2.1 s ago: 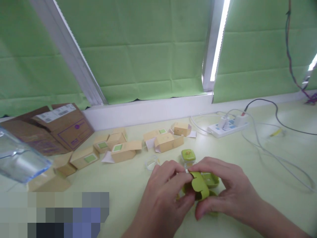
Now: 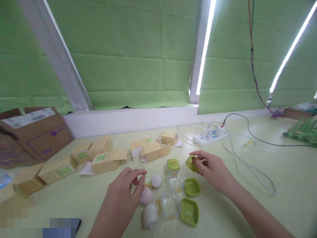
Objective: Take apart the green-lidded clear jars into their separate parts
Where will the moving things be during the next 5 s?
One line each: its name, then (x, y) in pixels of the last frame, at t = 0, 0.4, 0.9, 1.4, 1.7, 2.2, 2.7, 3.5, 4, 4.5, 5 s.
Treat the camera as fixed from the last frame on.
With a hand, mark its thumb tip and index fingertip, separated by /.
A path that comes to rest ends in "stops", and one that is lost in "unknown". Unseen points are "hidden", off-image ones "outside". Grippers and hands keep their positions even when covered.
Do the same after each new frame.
green jar lid: (193, 164) (191, 172) hidden hidden hidden hidden hidden (189, 169) stops
green jar lid: (173, 165) (173, 165) (170, 166) (165, 170) (167, 190) (193, 164) (189, 166) (171, 180) (173, 183) stops
clear square jar: hidden hidden hidden (160, 174) (159, 198) (158, 210) (182, 227) (178, 229) stops
pale pink cylinder: hidden hidden hidden (160, 175) (160, 198) (185, 166) (182, 169) (165, 187) (167, 193) (153, 186) (150, 195)
small yellow loop: (173, 163) (173, 163) (172, 163) (173, 161) (177, 182) hidden hidden hidden hidden hidden hidden
left hand: (143, 177)/(148, 175) (145, 179)/(151, 176) (146, 182)/(156, 179) (160, 189)/(154, 162) (171, 204)/(167, 175) (162, 214)/(162, 198) (176, 220)/(178, 222) (165, 197)/(169, 181) unknown
right hand: (193, 159)/(190, 158) (192, 165)/(190, 167) (173, 165)/(173, 166) (171, 162)/(173, 166) (173, 183)/(176, 189) (199, 156)/(198, 163) (193, 158)/(193, 164) (170, 191)/(164, 172) (174, 188)/(163, 179) (168, 205)/(166, 173) (171, 203)/(166, 171)

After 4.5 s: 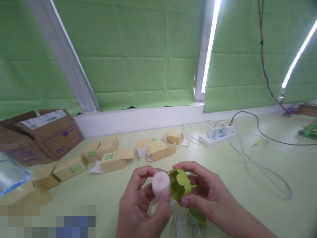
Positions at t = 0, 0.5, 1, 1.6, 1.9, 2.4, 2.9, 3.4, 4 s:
green jar lid: (180, 184) (180, 184) (179, 191) (180, 193) (180, 193) (179, 196) (181, 185) (181, 196) (181, 194)
pale pink cylinder: (161, 184) (157, 193) (158, 194) (162, 201) (162, 203) (162, 206) (149, 198) (162, 207) (159, 205)
left hand: (166, 187)/(161, 178) (171, 187)/(173, 192) (168, 195)/(177, 197) (169, 198)/(176, 197) (170, 198)/(177, 198) (170, 200)/(177, 204) (160, 191)/(165, 197) (171, 199)/(179, 201) (169, 198)/(176, 201)
right hand: (176, 204)/(173, 172) (179, 202)/(173, 170) (177, 221)/(169, 181) (177, 220)/(169, 183) (177, 223)/(171, 183) (175, 231)/(169, 185) (180, 208)/(177, 175) (177, 230)/(172, 185) (180, 219)/(173, 182)

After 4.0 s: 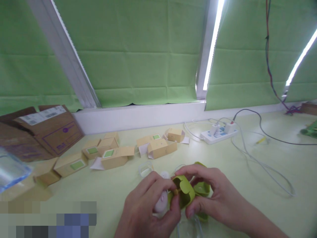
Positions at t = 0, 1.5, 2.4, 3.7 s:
green jar lid: (183, 191) (186, 177) (205, 159) hidden
pale pink cylinder: (160, 202) (152, 196) (150, 189) (150, 183)
small yellow loop: (175, 192) (174, 180) (168, 179) (192, 172)
left hand: (170, 196)/(178, 198) (174, 183)/(171, 190) (167, 175)/(164, 186) (161, 179)/(162, 176)
right hand: (182, 216)/(174, 179) (192, 174)/(179, 164) (207, 154)/(204, 157) (194, 171)/(208, 183)

